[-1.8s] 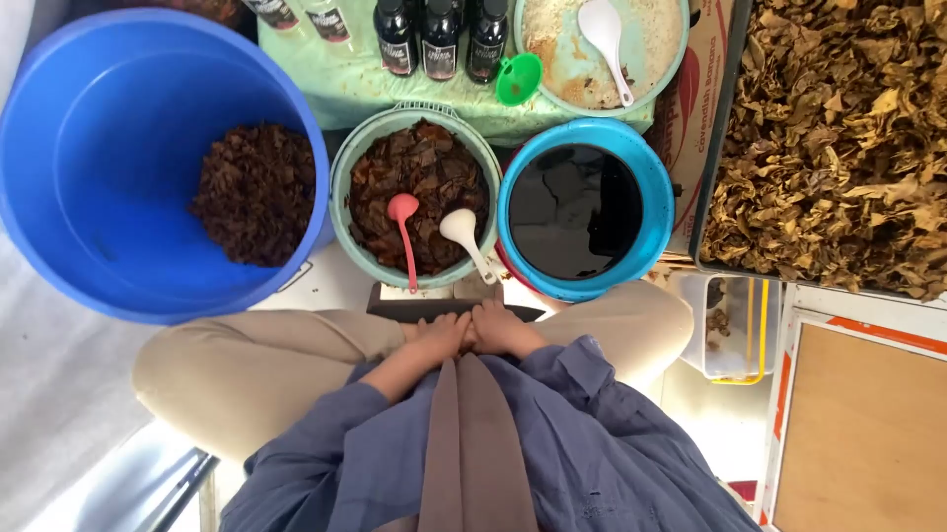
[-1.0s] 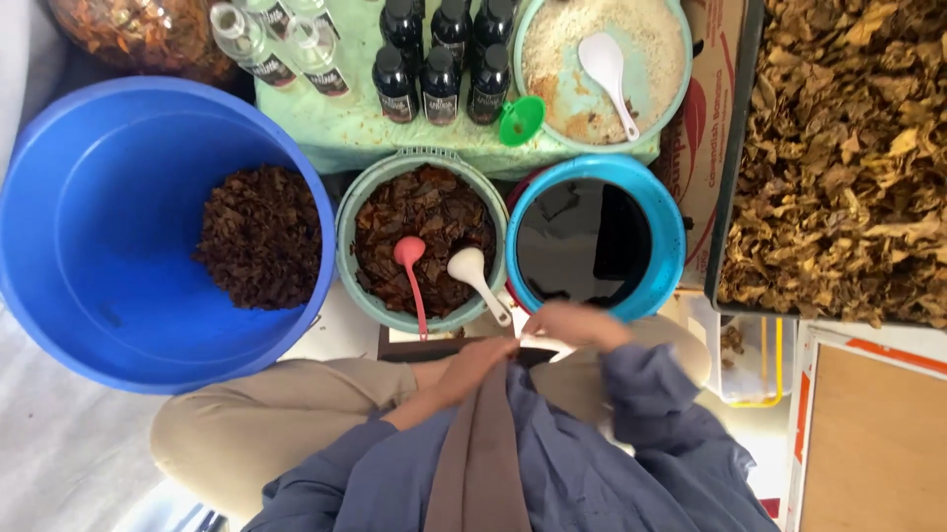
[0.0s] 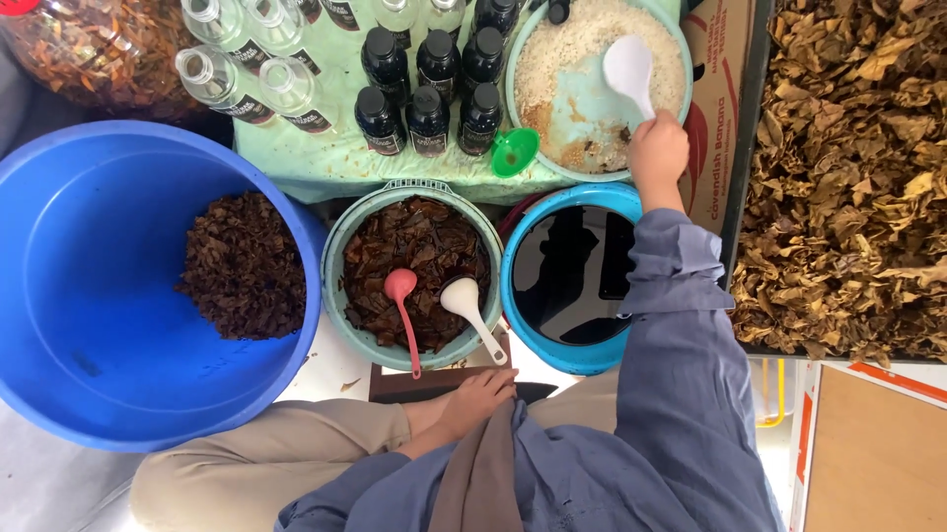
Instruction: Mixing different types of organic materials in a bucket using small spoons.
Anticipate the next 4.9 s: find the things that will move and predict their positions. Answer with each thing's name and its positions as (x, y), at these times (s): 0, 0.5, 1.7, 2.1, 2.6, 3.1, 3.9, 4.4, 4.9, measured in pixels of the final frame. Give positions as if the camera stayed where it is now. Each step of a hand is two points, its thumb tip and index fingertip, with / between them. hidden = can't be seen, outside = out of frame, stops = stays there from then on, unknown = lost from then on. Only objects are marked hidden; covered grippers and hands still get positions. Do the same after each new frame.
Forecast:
white rice paddle: (633, 80) (589, 81) (609, 116) (582, 160) (429, 262) (406, 269) (455, 296) (446, 300) (407, 254)
small red spoon: (402, 304) (402, 304) (402, 304) (402, 304) (402, 304) (402, 304) (390, 302) (365, 301) (356, 301)
left hand: (511, 392)/(511, 390) (510, 399)/(515, 385) (503, 408)/(516, 370) (474, 392)/(502, 362) (490, 400)/(504, 389) (489, 396)/(502, 385) (430, 359)/(446, 346) (389, 321)/(391, 315) (373, 316)/(370, 310)
right hand: (653, 121)/(652, 128) (600, 119)/(595, 113) (639, 171)/(621, 158) (625, 211)/(605, 203) (476, 280)/(475, 271) (455, 289)/(453, 279) (508, 311)/(506, 302) (499, 311)/(498, 300) (459, 275)/(456, 267)

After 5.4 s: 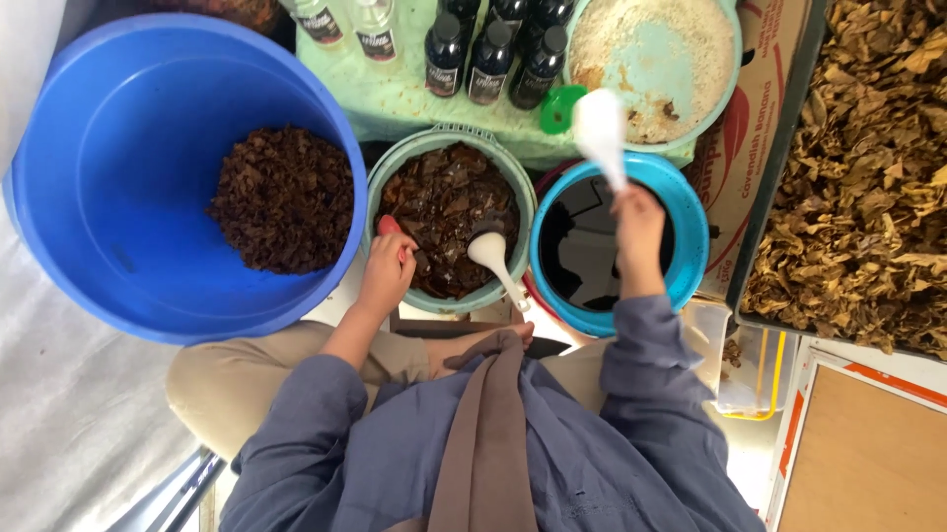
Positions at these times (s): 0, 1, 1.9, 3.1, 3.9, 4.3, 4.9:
white rice paddle: (604, 139) (626, 71) stops
small red spoon: (394, 235) (399, 229) (416, 231) (408, 226) (405, 221) (415, 242) (420, 250)
small white ladle spoon: (496, 263) (496, 263) (485, 213) (472, 229) (472, 189) (473, 220) (469, 268)
right hand: (620, 198)/(611, 201) (513, 258)/(521, 240) (492, 225)/(497, 232) (485, 248)/(483, 228) (477, 209)/(474, 193) (504, 250)/(482, 233) (479, 281)/(475, 273)

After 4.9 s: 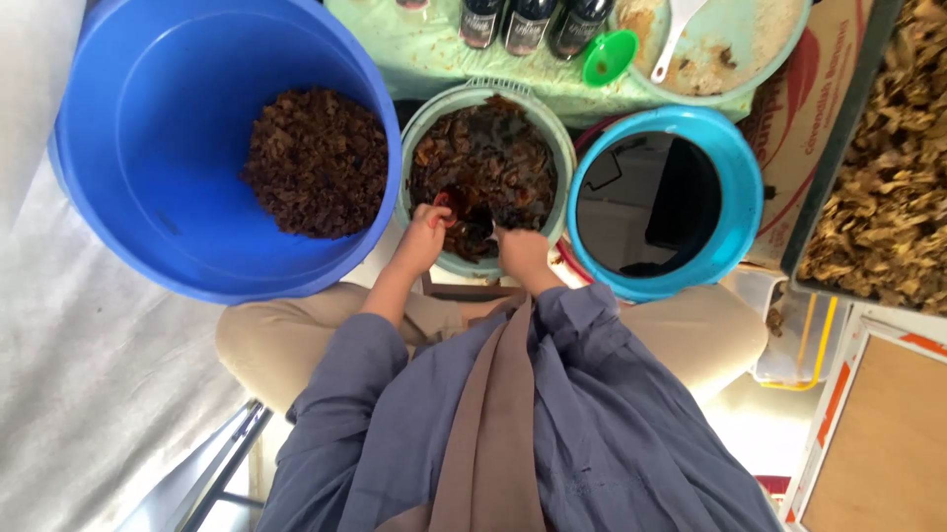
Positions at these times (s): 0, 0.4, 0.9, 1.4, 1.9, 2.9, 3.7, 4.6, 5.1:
small red spoon: (442, 210) (447, 219) (444, 214) (432, 191) (433, 190) (432, 177) (415, 188) stops
small white ladle spoon: (493, 229) (506, 197) (506, 191) (509, 177) (497, 188) (504, 172) (508, 200) (512, 175) (636, 197)
left hand: (439, 223)/(448, 215) (439, 227)/(451, 219) (440, 220)/(449, 204) (432, 207)/(444, 195) (443, 219)/(448, 212) (445, 223)/(452, 214) (435, 218)/(441, 203) (423, 200)/(433, 191) (421, 198)/(431, 190)
right hand: (504, 243)/(499, 235) (532, 230)/(515, 210) (513, 216)/(509, 194) (526, 209)/(520, 188) (504, 205)/(501, 188) (514, 192)/(516, 174) (526, 232)/(516, 206) (545, 219)/(530, 193) (641, 223)/(651, 209)

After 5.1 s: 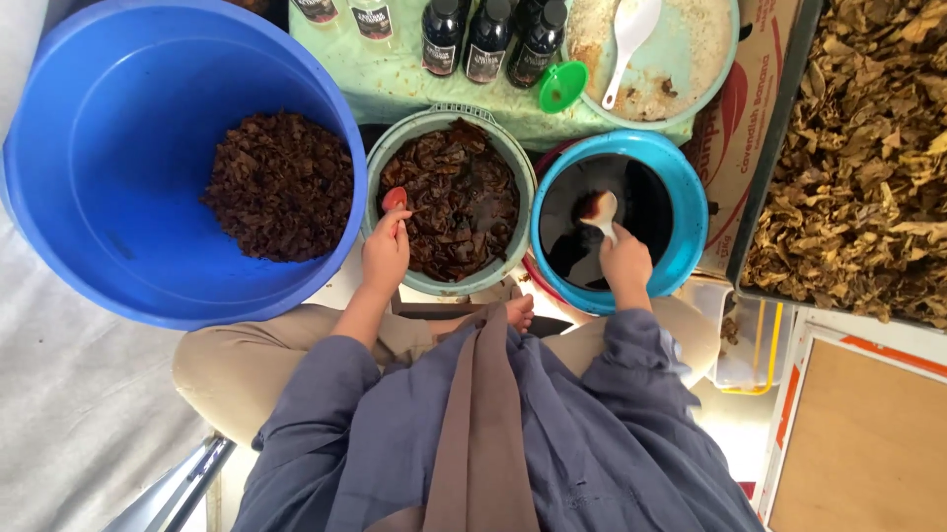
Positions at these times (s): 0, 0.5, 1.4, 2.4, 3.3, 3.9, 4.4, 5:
small white ladle spoon: (602, 216) (622, 220) (608, 204) (585, 259) (651, 202) (600, 264) (599, 215) (650, 243)
right hand: (609, 240)/(617, 226) (621, 234)/(625, 223) (607, 215)/(616, 203) (591, 265)/(591, 256) (648, 229)/(652, 216) (597, 265)/(603, 264) (596, 218)/(603, 208) (646, 250)/(651, 258)

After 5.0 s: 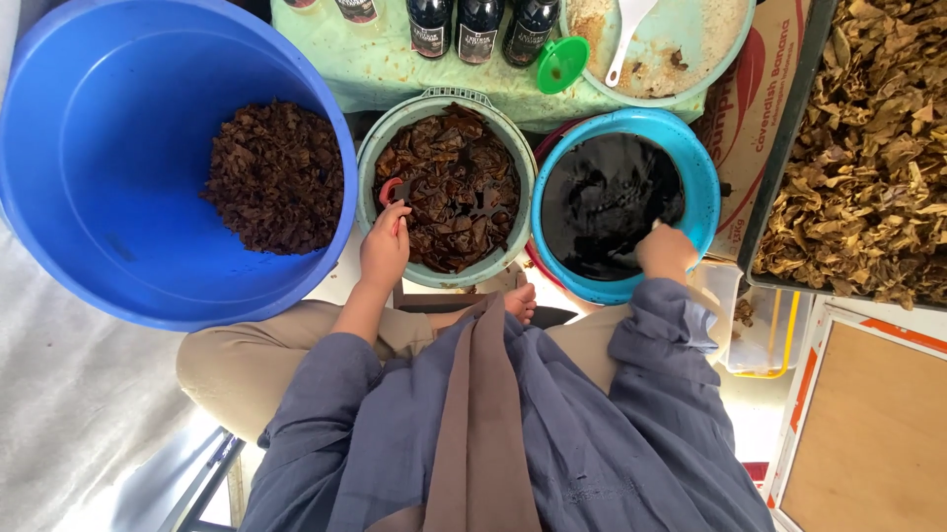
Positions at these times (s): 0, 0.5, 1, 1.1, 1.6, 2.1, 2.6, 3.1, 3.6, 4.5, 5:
small white ladle spoon: (657, 226) (585, 219) (653, 198) (649, 200) (605, 208) (579, 235) (643, 192) (594, 199) (626, 193) (477, 204) (466, 195)
left hand: (402, 219)/(409, 212) (399, 220)/(406, 211) (400, 221)/(408, 213) (400, 220)/(408, 212) (399, 220)/(406, 213) (401, 221)/(408, 214) (403, 224)/(410, 215) (404, 224)/(411, 217) (400, 223)/(409, 216) (397, 223)/(409, 220) (417, 233)/(422, 222)
right hand: (652, 234)/(658, 242) (587, 227)/(589, 213) (650, 218)/(653, 199) (645, 220)/(650, 202) (608, 223)/(608, 204) (596, 251)/(585, 236) (643, 220)/(643, 200) (604, 222)/(597, 201) (643, 243)/(639, 218) (486, 225)/(489, 210) (488, 226)/(476, 209)

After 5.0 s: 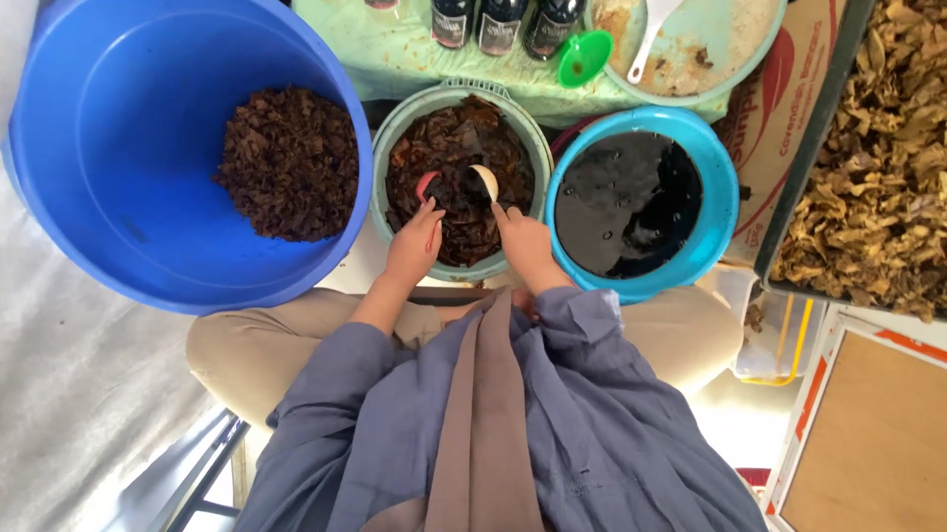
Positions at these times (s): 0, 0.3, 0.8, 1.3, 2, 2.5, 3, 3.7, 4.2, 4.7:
small red spoon: (428, 198) (422, 200) (424, 200) (418, 184) (420, 169) (417, 180) (418, 196) (415, 197) (427, 220) (426, 227)
small white ladle spoon: (487, 188) (489, 203) (495, 208) (487, 181) (492, 152) (487, 173) (488, 193) (488, 179) (508, 208) (494, 211)
left hand: (437, 222)/(442, 213) (439, 227)/(438, 214) (436, 225)/(439, 210) (422, 203)/(424, 184) (437, 193)/(439, 178) (430, 200)/(429, 184) (427, 214)/(432, 199) (419, 215)/(423, 199) (427, 231)/(433, 218) (435, 242)/(441, 231)
right hand: (506, 220)/(496, 203) (507, 228)/(499, 214) (499, 224)/(498, 206) (517, 219)/(502, 199) (504, 174)/(496, 160) (504, 206)/(495, 189) (499, 217)/(493, 205) (502, 198)/(496, 187) (531, 234)/(531, 225) (502, 227)/(503, 223)

